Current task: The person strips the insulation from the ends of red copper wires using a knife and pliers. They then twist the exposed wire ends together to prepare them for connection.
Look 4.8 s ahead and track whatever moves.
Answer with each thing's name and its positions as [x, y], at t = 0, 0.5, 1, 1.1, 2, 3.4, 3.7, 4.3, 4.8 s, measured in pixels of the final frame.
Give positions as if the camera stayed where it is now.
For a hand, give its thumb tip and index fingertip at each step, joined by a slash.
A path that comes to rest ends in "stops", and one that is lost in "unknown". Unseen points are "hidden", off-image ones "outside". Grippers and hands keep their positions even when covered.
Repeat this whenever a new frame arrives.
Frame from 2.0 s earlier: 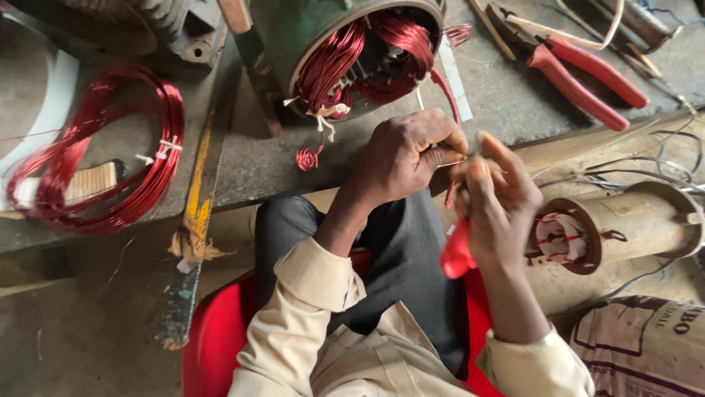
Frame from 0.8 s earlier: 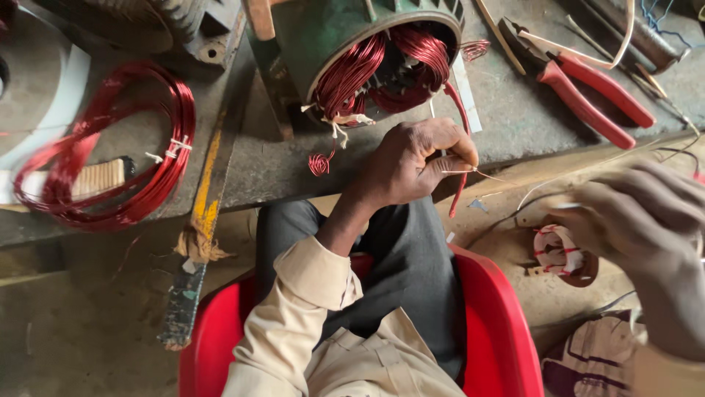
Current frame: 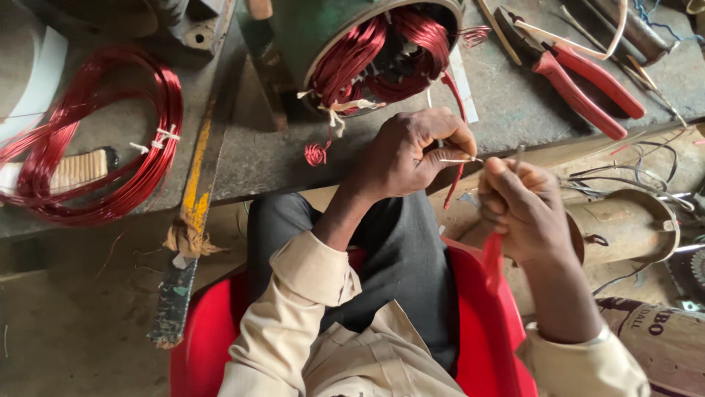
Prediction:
red-handled scissors: [496, 237] [500, 211] [486, 238] [470, 223] [462, 245] [469, 268] [472, 236] [516, 186] [605, 120]
right hand: [491, 167]/[490, 183] [515, 144]/[497, 157] [489, 193]/[488, 151] [484, 179]/[479, 147] [510, 186]/[516, 158] [516, 205]/[511, 191] [497, 186]/[504, 168] [479, 185]/[500, 161] [488, 178]/[495, 157]

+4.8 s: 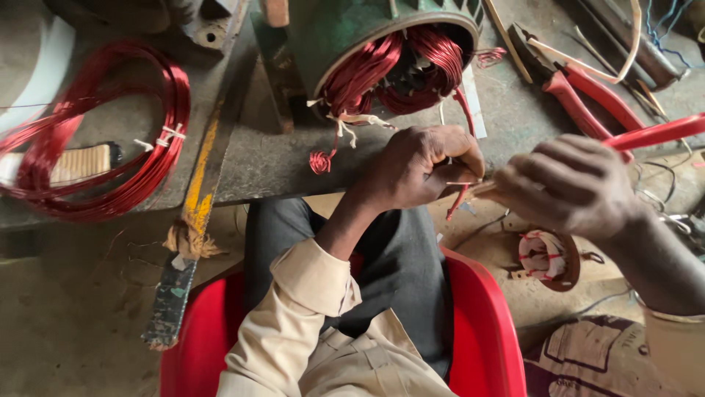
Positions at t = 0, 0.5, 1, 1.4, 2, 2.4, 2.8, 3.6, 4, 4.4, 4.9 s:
red-handled scissors: [611, 146] [606, 213] [557, 257] [458, 261] [469, 246] [562, 203] [688, 185] [562, 202] [585, 207] [496, 248] [600, 182]
thin white-sleeved copper lead wire: [457, 183] [451, 174] [455, 174] [458, 179] [452, 180] [452, 177] [452, 176] [467, 144] [459, 155] [460, 162] [466, 168]
left hand: [474, 178]/[477, 169] [474, 173]/[475, 168] [473, 171]/[471, 165] [475, 170]/[465, 160] [467, 168]/[468, 162] [469, 173]/[467, 165] [471, 174]/[466, 165] [484, 155]/[489, 147] [474, 161]/[476, 155] [472, 163]/[471, 157] [475, 166]/[477, 159]
right hand: [491, 194]/[499, 175] [509, 213]/[506, 187] [572, 198]/[570, 175] [480, 195]/[475, 166] [496, 180]/[491, 163] [481, 193]/[504, 170] [521, 206]/[543, 186] [528, 202]/[537, 193] [493, 171]/[525, 168] [490, 171]/[493, 185] [508, 180]/[496, 171]

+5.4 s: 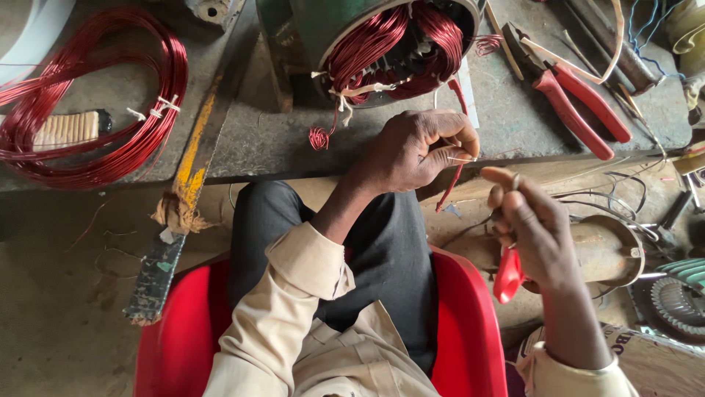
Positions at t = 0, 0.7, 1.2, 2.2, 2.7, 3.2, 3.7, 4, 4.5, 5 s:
red-handled scissors: [510, 248] [454, 243] [458, 255] [455, 225] [584, 165] [551, 133] [598, 261] [468, 225] [452, 228] [509, 261]
thin white-sleeved copper lead wire: [458, 160] [463, 167] [464, 171] [450, 185] [450, 184] [442, 186] [449, 182] [452, 180] [463, 168] [465, 166]
left hand: [471, 156]/[471, 149] [472, 155]/[462, 148] [467, 159]/[464, 152] [460, 170]/[464, 165] [460, 176]/[463, 170] [451, 185]/[457, 173] [462, 177]/[461, 169] [468, 175]/[462, 164] [467, 169]/[455, 157] [465, 168]/[457, 156]
right hand: [513, 197]/[491, 176] [482, 178]/[476, 166] [487, 182]/[476, 168] [471, 189]/[460, 192] [462, 222]/[496, 181] [465, 195]/[478, 172] [516, 250]/[513, 235] [452, 200]/[475, 186] [480, 168]/[460, 185] [576, 210]/[554, 223]

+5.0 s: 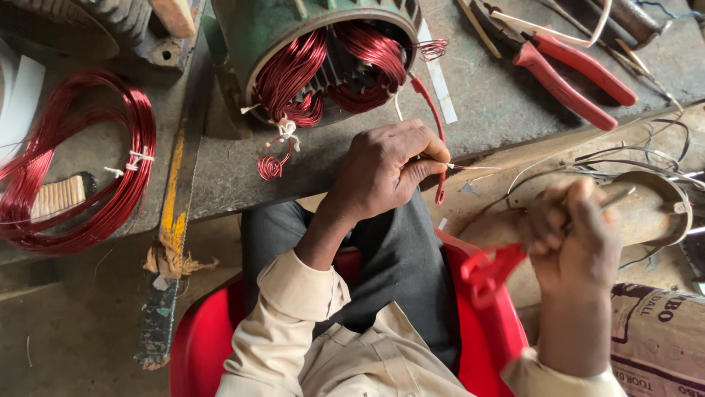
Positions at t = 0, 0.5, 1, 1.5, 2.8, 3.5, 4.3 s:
red-handled scissors: [518, 251] [497, 287] [500, 267] [423, 232] [424, 246] [561, 133] [509, 185]
thin white-sleeved copper lead wire: [446, 165] [418, 153] stops
thick white-sleeved lead wire with red tip: [286, 128] [286, 128] [286, 128] [323, 156] [339, 169] stops
left hand: [448, 166]/[438, 155] [479, 340]/[484, 281] [405, 258]/[378, 219] [367, 188]/[371, 181] [364, 190]/[361, 182] [359, 187]/[361, 187] [365, 190]/[358, 180]
right hand: [585, 188]/[561, 205] [618, 278]/[544, 252] [525, 255]/[515, 250] [409, 222]/[416, 202] [390, 225]/[414, 223] [421, 199]/[441, 172] [392, 262]/[425, 245]

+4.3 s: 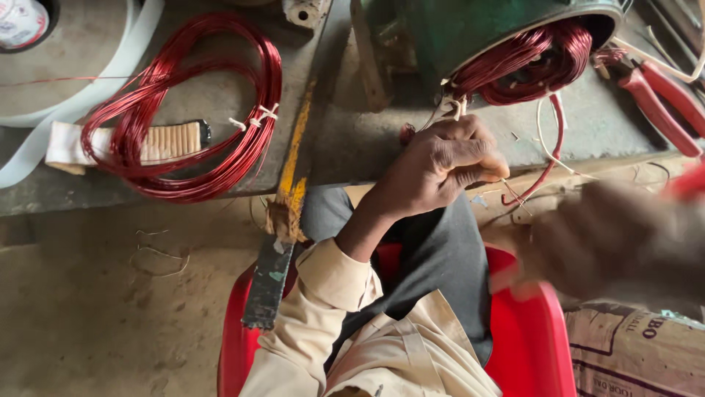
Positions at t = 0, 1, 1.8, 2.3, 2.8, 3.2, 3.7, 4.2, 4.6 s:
red-handled scissors: [672, 187] [477, 243] [628, 172] [539, 244] [529, 260] [503, 251] [512, 218] [534, 208] [607, 214]
right hand: [511, 249]/[561, 235] [498, 197]/[486, 207] [535, 198]/[542, 176] [506, 225]/[572, 189] [484, 233]/[548, 209] [443, 241]/[466, 208] [471, 203]/[525, 149] [475, 180]/[499, 178] [510, 222]/[554, 201]

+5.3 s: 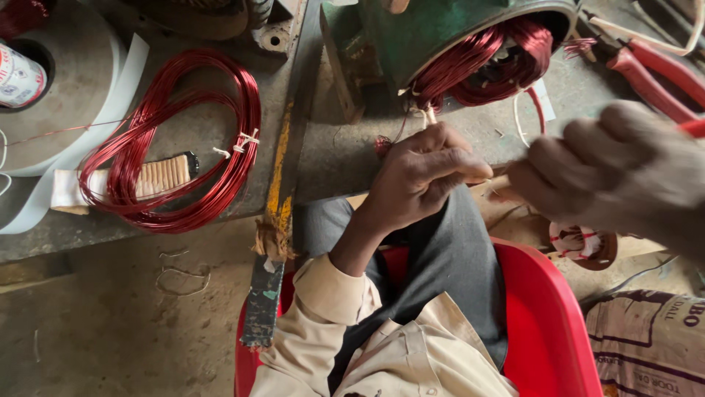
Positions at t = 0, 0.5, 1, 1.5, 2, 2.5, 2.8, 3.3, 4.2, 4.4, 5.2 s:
red-handled scissors: [677, 132] [566, 222] [561, 241] [555, 241] [623, 207] [649, 166] [664, 143] [449, 226] [649, 143] [660, 136] [539, 238]
right hand: [518, 160]/[548, 160] [474, 208]/[525, 160] [519, 209]/[564, 158] [538, 251]/[544, 232] [505, 246]/[561, 217] [550, 149]/[580, 166] [546, 157]/[573, 177] [492, 189]/[462, 204] [505, 191]/[552, 165] [536, 181]/[550, 178] [474, 214]/[530, 178]

